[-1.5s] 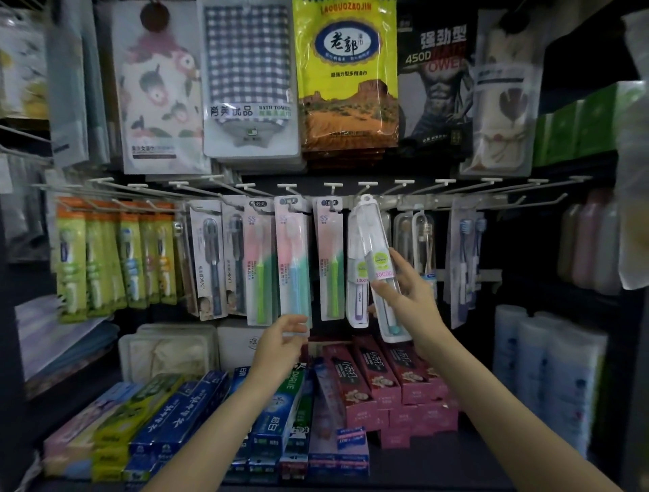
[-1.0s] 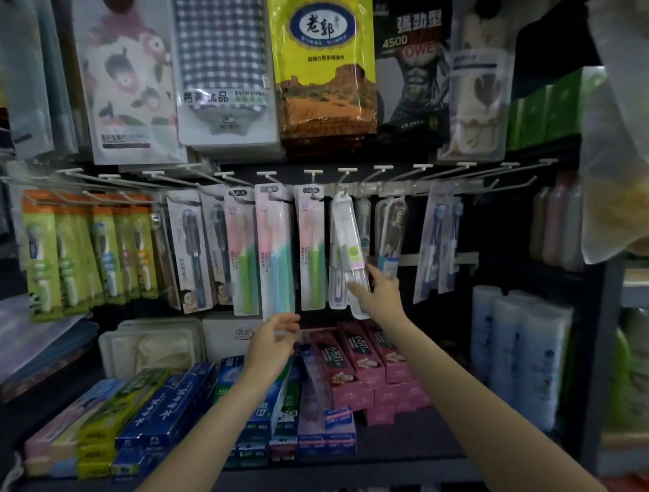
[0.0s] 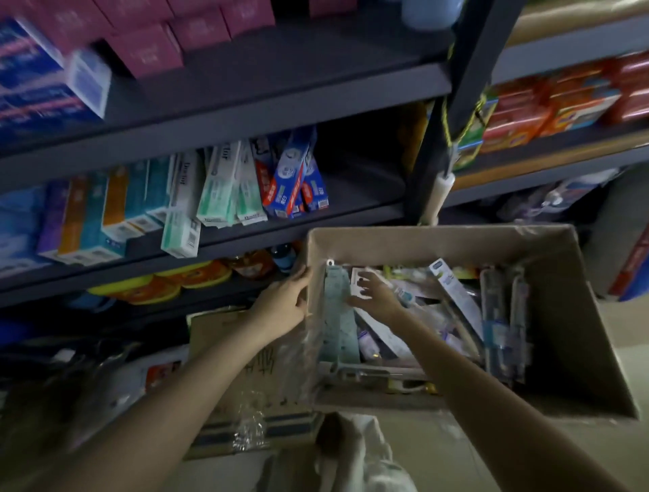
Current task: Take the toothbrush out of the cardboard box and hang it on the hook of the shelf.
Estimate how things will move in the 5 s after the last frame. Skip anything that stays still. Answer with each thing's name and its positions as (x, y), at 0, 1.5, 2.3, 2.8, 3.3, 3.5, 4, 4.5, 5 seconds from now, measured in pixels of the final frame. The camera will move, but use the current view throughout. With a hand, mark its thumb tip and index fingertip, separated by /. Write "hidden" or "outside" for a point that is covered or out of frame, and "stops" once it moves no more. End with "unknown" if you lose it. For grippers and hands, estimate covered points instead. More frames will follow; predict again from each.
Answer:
left hand: (306, 291)/(316, 257) outside unknown
right hand: (350, 306)/(361, 282) outside unknown

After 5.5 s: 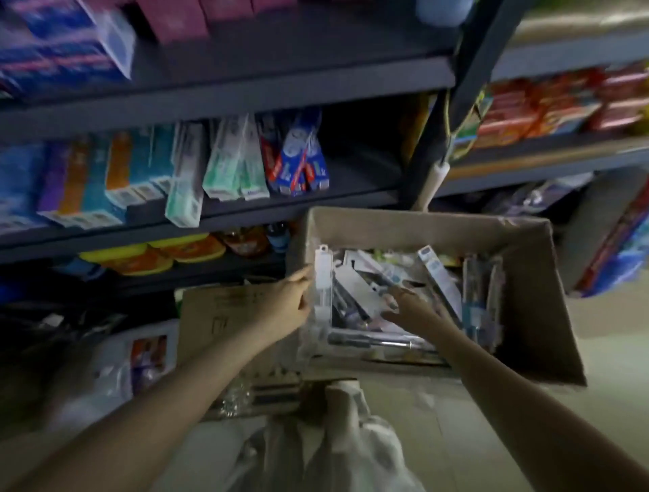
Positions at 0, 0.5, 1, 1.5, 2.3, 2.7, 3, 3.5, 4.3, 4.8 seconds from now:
clear toothbrush case with purple label: hidden hidden (379, 274) (372, 285) (295, 210) outside hidden hidden hidden hidden
pink and teal toothbrush pack: (443, 284) (443, 284) (443, 284) (443, 284) (386, 235) (227, 84) outside hidden hidden hidden
left hand: (309, 296)/(317, 271) (311, 299)/(320, 273) (329, 291)/(333, 263) (383, 272)/(376, 252) (282, 178)/(292, 159) outside unknown
right hand: (378, 314)/(386, 295) (378, 328)/(389, 290) (399, 298)/(401, 284) (437, 277)/(440, 267) (382, 217)/(375, 207) (143, 27)/outside unknown

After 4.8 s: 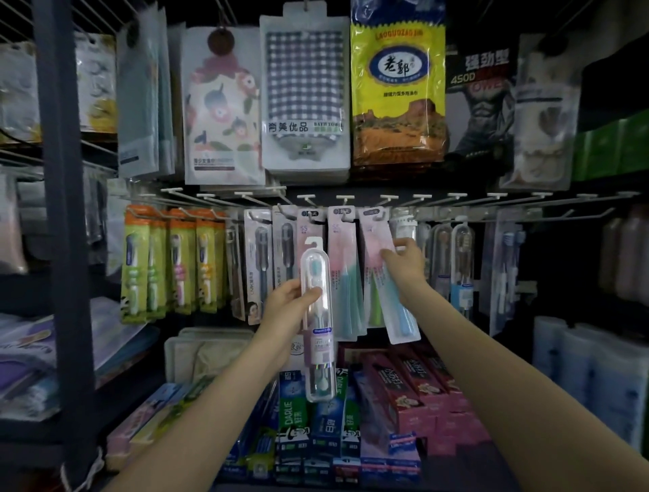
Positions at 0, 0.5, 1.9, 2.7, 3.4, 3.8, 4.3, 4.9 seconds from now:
clear toothbrush case with purple label: (317, 322) (352, 326) (469, 282) hidden hidden hidden (461, 271) (461, 271)
pink and teal toothbrush pack: (388, 276) (404, 227) stops
white card pack with brown toothbrush: hidden hidden hidden hidden outside outside (537, 487) (392, 321)
pink toothbrush in slim clear tube: hidden hidden hidden hidden hidden outside outside (466, 319)
left hand: (321, 289)/(321, 282) (348, 284)/(338, 270) (412, 349)/(425, 340) outside outside outside outside/(535, 479) (387, 321)/(393, 308)
right hand: (387, 250)/(391, 242) (367, 320)/(371, 303) (472, 304)/(479, 281) outside outside outside outside (466, 314)/(456, 301)

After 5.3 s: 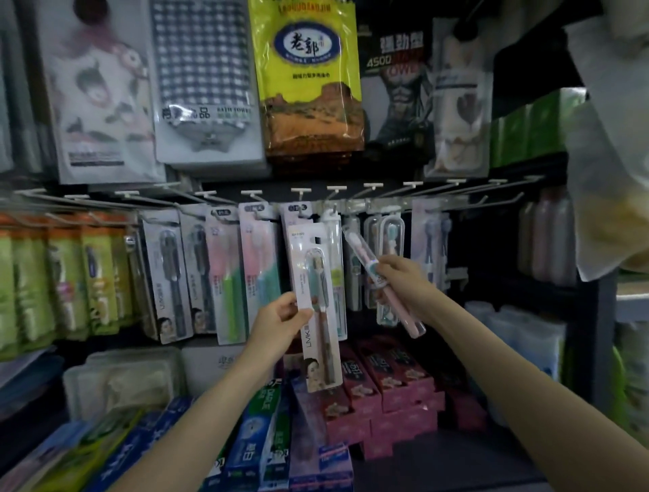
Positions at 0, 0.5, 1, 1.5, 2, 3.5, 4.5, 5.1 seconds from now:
clear toothbrush case with purple label: (390, 249) (390, 249) (430, 265) (395, 337) (395, 337) hidden hidden hidden
white card pack with brown toothbrush: (315, 307) (319, 306) (331, 307) (322, 315) (352, 312) (354, 305) (344, 313) (322, 309)
pink toothbrush in slim clear tube: (382, 282) (371, 266) (398, 278) (389, 275) (404, 280) (390, 260) (360, 265) (360, 265)
left hand: (311, 308)/(316, 293) (313, 309)/(319, 295) (321, 307)/(328, 297) (314, 316)/(321, 304) (338, 311)/(346, 300) (332, 297)/(331, 285) (327, 307)/(328, 295) (216, 323)/(230, 306)
right hand: (374, 263)/(367, 265) (371, 251)/(369, 237) (391, 261)/(389, 251) (381, 257)/(378, 246) (394, 260)/(391, 250) (383, 250)/(380, 240) (352, 288)/(347, 286) (320, 284)/(311, 278)

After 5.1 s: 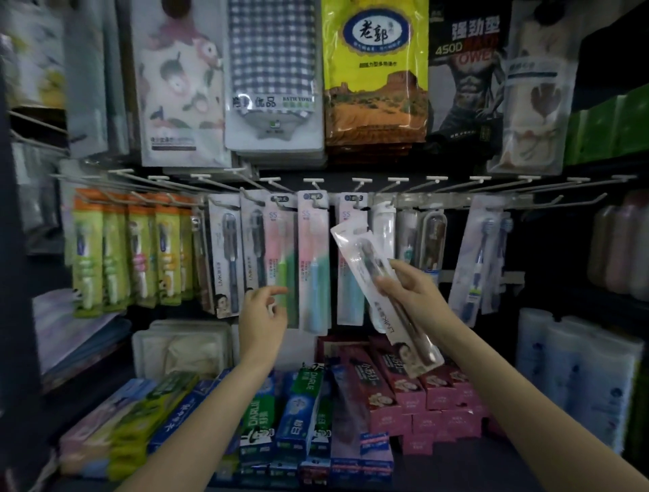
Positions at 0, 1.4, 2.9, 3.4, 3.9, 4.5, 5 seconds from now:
white card pack with brown toothbrush: (386, 298) hidden hidden hidden (231, 256) stops
clear toothbrush case with purple label: hidden hidden outside outside (400, 355) (359, 315) (361, 321)
pink toothbrush in slim clear tube: hidden hidden outside outside (531, 409) (445, 262) (456, 276)
left hand: (274, 303)/(286, 288) (324, 452)/(342, 437) outside outside (428, 394)/(423, 369) (379, 328)/(351, 287) (381, 329)/(359, 294)
right hand: (376, 275)/(367, 267) (463, 438)/(451, 424) outside outside (527, 388)/(515, 388) (440, 243)/(441, 231) (458, 258)/(459, 251)

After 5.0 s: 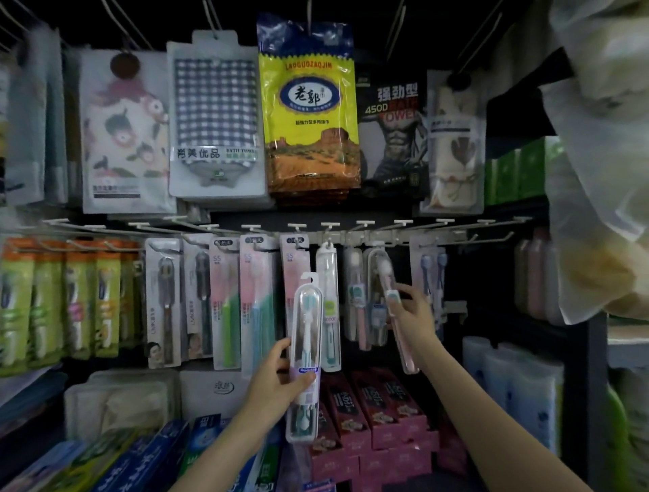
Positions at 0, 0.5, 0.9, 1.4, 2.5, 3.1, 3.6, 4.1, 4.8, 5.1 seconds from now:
clear toothbrush case with purple label: (305, 360) (306, 360) (303, 362) (317, 358) (378, 303) stops
pink toothbrush in slim clear tube: (396, 309) (376, 297) (376, 300) (351, 293) (358, 303) stops
left hand: (314, 369)/(296, 334) (318, 374)/(298, 338) (317, 373)/(297, 336) (332, 369)/(313, 335) (314, 400)/(321, 377) outside outside outside outside outside/(429, 479)
right hand: (390, 294)/(393, 287) (368, 283)/(369, 271) (370, 284)/(372, 275) (359, 312)/(360, 301) (393, 305)/(409, 282) outside outside outside outside outside

